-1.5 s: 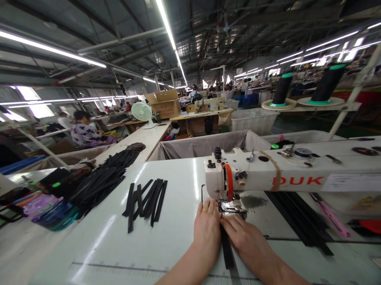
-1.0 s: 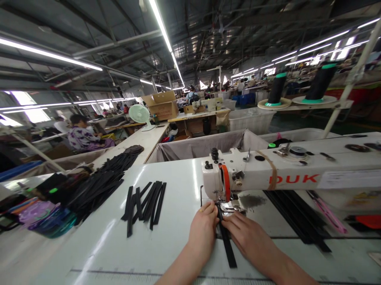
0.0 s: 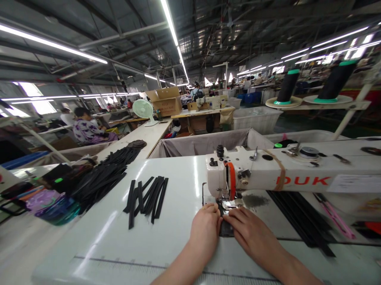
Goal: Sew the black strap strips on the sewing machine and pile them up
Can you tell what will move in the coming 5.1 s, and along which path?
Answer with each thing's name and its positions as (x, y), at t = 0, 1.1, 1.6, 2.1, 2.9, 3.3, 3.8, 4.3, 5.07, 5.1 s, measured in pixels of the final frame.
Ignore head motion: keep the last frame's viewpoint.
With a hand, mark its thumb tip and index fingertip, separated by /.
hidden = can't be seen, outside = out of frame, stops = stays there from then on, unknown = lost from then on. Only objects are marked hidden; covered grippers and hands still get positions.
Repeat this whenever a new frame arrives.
black strap strip: (220, 207) (219, 204) (212, 197) (190, 195) (224, 229) (224, 228) (224, 230) (222, 215) (220, 204) (220, 203)
left hand: (219, 216)/(225, 222) (220, 211)/(225, 214) (213, 203)/(218, 202) (190, 197)/(192, 196) (220, 216)/(224, 218) (221, 215)/(222, 216) (220, 214)/(223, 212) stops
right hand: (235, 227)/(223, 221) (237, 224)/(222, 216) (237, 225)/(222, 216) (237, 226)/(224, 221) (236, 227)/(221, 221) (234, 226)/(222, 222) (231, 229)/(221, 223) (231, 229)/(223, 229) (231, 220)/(221, 213) (232, 220)/(221, 213)

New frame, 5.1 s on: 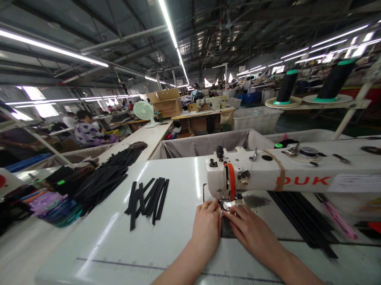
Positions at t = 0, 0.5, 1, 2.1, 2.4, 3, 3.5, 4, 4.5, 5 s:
black strap strip: (220, 204) (220, 204) (206, 190) (166, 197) stops
black strap strip: hidden hidden hidden (266, 223) (232, 249) (227, 247) (226, 244) (227, 246) (227, 244) (229, 247)
left hand: (222, 213)/(225, 213) (221, 213)/(224, 209) (215, 201)/(220, 202) (232, 217)/(231, 230) (231, 226)/(227, 223) (216, 215)/(218, 211) (215, 212)/(220, 204) (216, 211)/(221, 206) (218, 209)/(223, 208) (220, 216)/(226, 222)
right hand: (232, 221)/(222, 214) (233, 222)/(222, 215) (250, 211)/(242, 207) (271, 230)/(269, 233) (243, 249)/(230, 249) (240, 235)/(219, 227) (239, 231)/(219, 221) (237, 229)/(220, 220) (236, 228)/(220, 219) (235, 226)/(220, 219)

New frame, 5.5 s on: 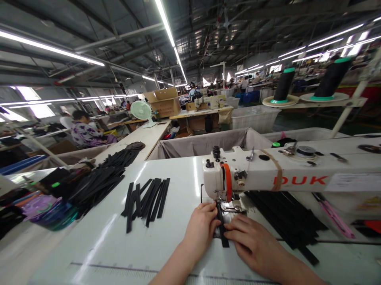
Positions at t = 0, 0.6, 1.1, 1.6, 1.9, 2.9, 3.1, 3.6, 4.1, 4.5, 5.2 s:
black strap strip: (221, 223) (218, 209) (218, 207) (211, 199) (189, 202) (224, 236) (224, 237) (225, 237) (224, 237) (222, 225) (218, 208)
left hand: (217, 219)/(223, 219) (218, 217)/(223, 220) (218, 215)/(223, 221) (214, 203)/(217, 203) (198, 199)/(200, 200) (216, 214)/(222, 216) (216, 213)/(221, 215) (216, 212)/(223, 220) (216, 215)/(222, 219) (217, 215)/(223, 216) (219, 214)/(223, 216)
right hand: (237, 238)/(223, 237) (231, 225)/(219, 219) (232, 225)/(219, 216) (232, 225)/(220, 217) (235, 225)/(220, 216) (234, 232)/(221, 225) (234, 231)/(220, 224) (234, 231)/(220, 224) (231, 228)/(220, 225) (231, 236)/(223, 234) (230, 226)/(221, 216)

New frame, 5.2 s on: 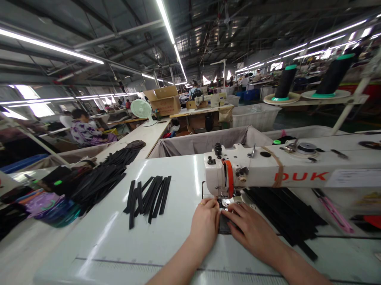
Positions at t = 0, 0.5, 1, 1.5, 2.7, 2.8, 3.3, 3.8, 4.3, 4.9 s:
black strap strip: (220, 204) (219, 203) (219, 202) (219, 202) (169, 193) stops
black strap strip: hidden hidden hidden hidden (258, 217) (251, 224) (221, 238) (226, 232) (225, 229) (224, 226)
left hand: (220, 210)/(224, 213) (220, 210)/(223, 206) (220, 209)/(222, 208) (219, 207)/(223, 212) (228, 209)/(226, 221) (233, 218)/(230, 214) (221, 210)/(215, 208) (218, 213)/(222, 212) stops
right hand: (231, 222)/(222, 213) (233, 222)/(221, 213) (233, 221)/(223, 215) (233, 221)/(224, 215) (258, 219)/(258, 221) (254, 228)/(254, 231) (233, 249)/(220, 245) (237, 231)/(220, 222) (238, 228)/(220, 220) (235, 224)/(220, 220)

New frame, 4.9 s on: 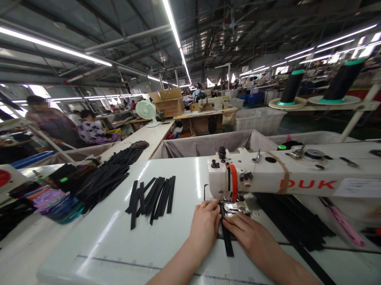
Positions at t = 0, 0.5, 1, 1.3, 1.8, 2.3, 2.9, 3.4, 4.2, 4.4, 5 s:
black strap strip: (226, 231) (222, 212) (221, 205) (221, 204) (221, 204) (212, 197) (192, 208) (230, 250) stops
left hand: (219, 215)/(224, 213) (221, 216)/(224, 214) (221, 215)/(225, 215) (221, 215)/(224, 211) (221, 212)/(223, 214) (214, 204)/(218, 204) (199, 199)/(202, 195) (222, 224)/(220, 212) (225, 221)/(223, 222) (225, 222)/(225, 218) (222, 221)/(224, 215)
right hand: (237, 230)/(222, 225) (239, 231)/(225, 228) (236, 223)/(222, 214) (235, 223)/(222, 214) (236, 224)/(222, 215) (236, 225)/(223, 216) (236, 225)/(224, 217) (233, 242)/(221, 235) (234, 247)/(220, 236) (239, 246)/(221, 237) (242, 245)/(221, 234)

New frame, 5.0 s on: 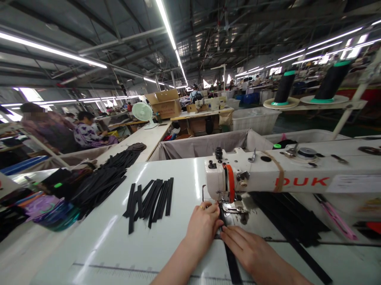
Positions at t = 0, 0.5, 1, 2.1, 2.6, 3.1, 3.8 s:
black strap strip: (229, 251) (227, 235) (221, 213) (219, 208) (220, 208) (204, 198) (193, 196)
left hand: (221, 220)/(223, 214) (219, 215)/(223, 211) (220, 217)/(223, 213) (220, 218)/(223, 223) (219, 217)/(223, 222) (227, 215)/(219, 200) (204, 202)/(201, 198)
right hand: (241, 244)/(220, 234) (238, 236)/(222, 231) (236, 231)/(222, 226) (235, 226)/(223, 218) (233, 223)/(223, 219) (258, 204)/(255, 202) (263, 217)/(251, 206)

